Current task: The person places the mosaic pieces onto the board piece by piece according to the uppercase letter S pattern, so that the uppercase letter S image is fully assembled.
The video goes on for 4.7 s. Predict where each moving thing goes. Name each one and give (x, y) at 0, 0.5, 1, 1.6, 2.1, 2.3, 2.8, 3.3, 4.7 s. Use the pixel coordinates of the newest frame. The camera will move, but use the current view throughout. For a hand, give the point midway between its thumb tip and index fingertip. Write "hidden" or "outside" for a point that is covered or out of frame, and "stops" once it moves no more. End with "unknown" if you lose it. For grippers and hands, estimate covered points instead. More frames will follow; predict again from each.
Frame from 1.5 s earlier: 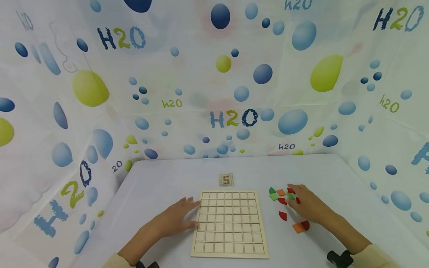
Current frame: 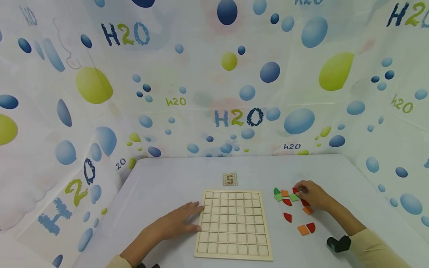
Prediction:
red quarter-circle mosaic piece: (296, 191) (297, 190) (296, 190) (278, 190) (256, 198) (249, 199) (241, 202) stops
right hand: (291, 192) (292, 192) (290, 192) (272, 192) (249, 199) (243, 201) (236, 203) (234, 205) (278, 194)

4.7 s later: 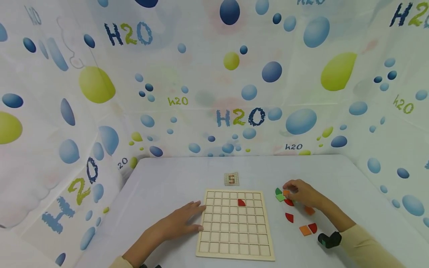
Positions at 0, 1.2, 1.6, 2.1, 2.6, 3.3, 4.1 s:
orange square mosaic piece: (286, 192) (278, 187) (260, 190) (241, 196) (234, 202) stops
right hand: (280, 194) (271, 188) (253, 190) (234, 197) (226, 203) (227, 204) (264, 187)

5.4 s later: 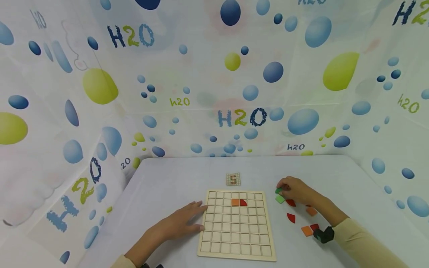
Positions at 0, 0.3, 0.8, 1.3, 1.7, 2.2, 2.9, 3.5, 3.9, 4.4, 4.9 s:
dark green quarter-circle mosaic piece: (279, 191) (272, 190) (249, 194) (231, 198) (227, 200) stops
right hand: (272, 192) (266, 191) (243, 194) (225, 198) (221, 201) (222, 203) (222, 206) (246, 189) (270, 192) (272, 199) (272, 201)

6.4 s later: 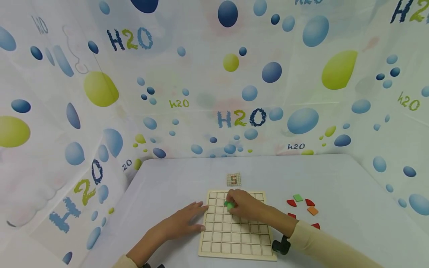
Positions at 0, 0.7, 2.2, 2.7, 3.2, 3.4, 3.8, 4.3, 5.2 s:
red quarter-circle mosaic piece: (291, 202) (291, 202) (291, 202) (290, 202) (290, 203) (289, 202) (284, 201) (263, 201) (228, 217)
right hand: (223, 206) (221, 212) (279, 202) (282, 205) (282, 205) (282, 205) (276, 205) (256, 204) (220, 219)

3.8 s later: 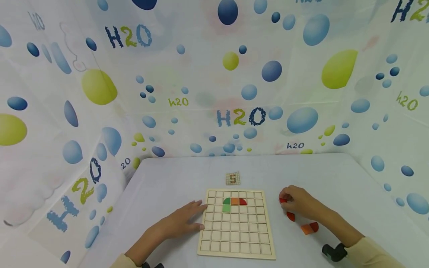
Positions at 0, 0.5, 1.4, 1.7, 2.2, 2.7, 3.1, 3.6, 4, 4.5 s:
red quarter-circle mosaic piece: (283, 200) (262, 200) (227, 216) stops
right hand: (275, 204) (255, 202) (219, 218) (218, 221) (219, 221) (220, 219) (219, 220) (221, 219) stops

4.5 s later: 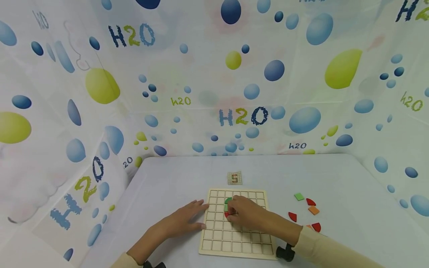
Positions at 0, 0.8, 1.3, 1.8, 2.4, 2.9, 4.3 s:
light green square mosaic piece: (299, 197) (299, 197) (299, 197) (298, 196) (292, 195) (271, 197) (235, 216)
right hand: (224, 217) (284, 188) (289, 197) (291, 198) (283, 197) (264, 198) (229, 220)

